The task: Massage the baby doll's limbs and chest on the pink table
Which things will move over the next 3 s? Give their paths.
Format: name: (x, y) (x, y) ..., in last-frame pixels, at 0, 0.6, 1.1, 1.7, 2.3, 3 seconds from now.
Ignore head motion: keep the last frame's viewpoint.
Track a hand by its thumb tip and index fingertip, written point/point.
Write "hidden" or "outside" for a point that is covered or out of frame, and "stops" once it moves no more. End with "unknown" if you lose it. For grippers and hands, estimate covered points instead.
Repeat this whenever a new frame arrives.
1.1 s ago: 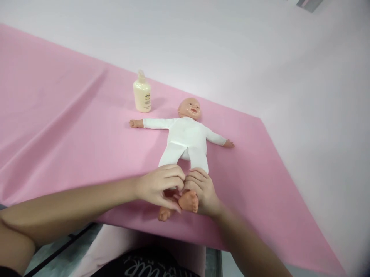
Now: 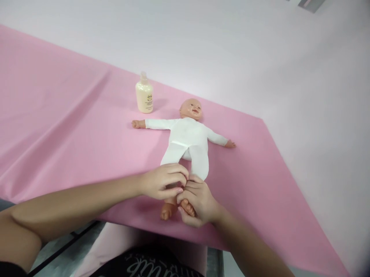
left hand: (182, 189)/(185, 188) (182, 183)/(183, 183) (183, 184)/(184, 180) (183, 183)/(174, 183) (187, 127)/(189, 124) (188, 121)/(183, 118)
right hand: (183, 206)/(181, 204) (182, 206)/(179, 209) (177, 204)/(172, 204) (176, 196)/(170, 213) (216, 155)/(211, 157) (211, 134)/(210, 130)

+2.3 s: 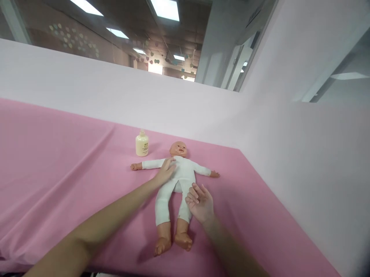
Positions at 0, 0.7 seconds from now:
right hand: (198, 183)/(194, 186) (194, 167)/(194, 164)

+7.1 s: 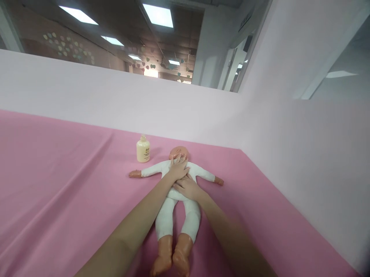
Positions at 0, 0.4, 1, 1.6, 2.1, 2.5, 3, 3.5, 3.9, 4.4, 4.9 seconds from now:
left hand: (189, 167)/(189, 159) (183, 170)/(187, 164) (187, 181)/(191, 177) (180, 169)/(184, 166) (180, 171)/(185, 167) (183, 177)/(186, 181) (181, 170)/(183, 173) (181, 175)/(186, 168) (180, 180)/(185, 183) (178, 170)/(184, 168) (174, 165)/(176, 158)
right hand: (173, 184)/(171, 184) (179, 180)/(174, 182) (180, 176)/(174, 169) (183, 173)/(187, 165) (180, 172)/(177, 173) (182, 173)/(177, 167) (178, 180)/(181, 170) (180, 174)/(176, 172) (180, 172)/(174, 167) (181, 176)/(186, 167) (174, 182)/(171, 186)

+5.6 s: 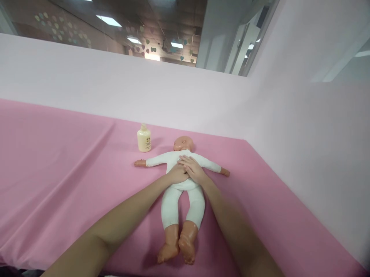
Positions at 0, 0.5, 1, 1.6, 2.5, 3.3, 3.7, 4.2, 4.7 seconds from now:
left hand: (190, 170)/(195, 169) (185, 161)/(189, 159) (185, 161)/(188, 155) (184, 160)/(185, 153) (178, 159)/(175, 151) (169, 156)/(168, 156) (180, 158)/(185, 152) (176, 155)/(185, 154) (181, 162)/(186, 156)
right hand: (184, 164)/(177, 161) (186, 164)/(189, 155) (181, 174)/(182, 161) (184, 167)/(183, 178) (192, 161)/(195, 154) (198, 160)/(197, 157) (179, 170)/(177, 161) (168, 189)/(164, 180) (147, 232)/(143, 220)

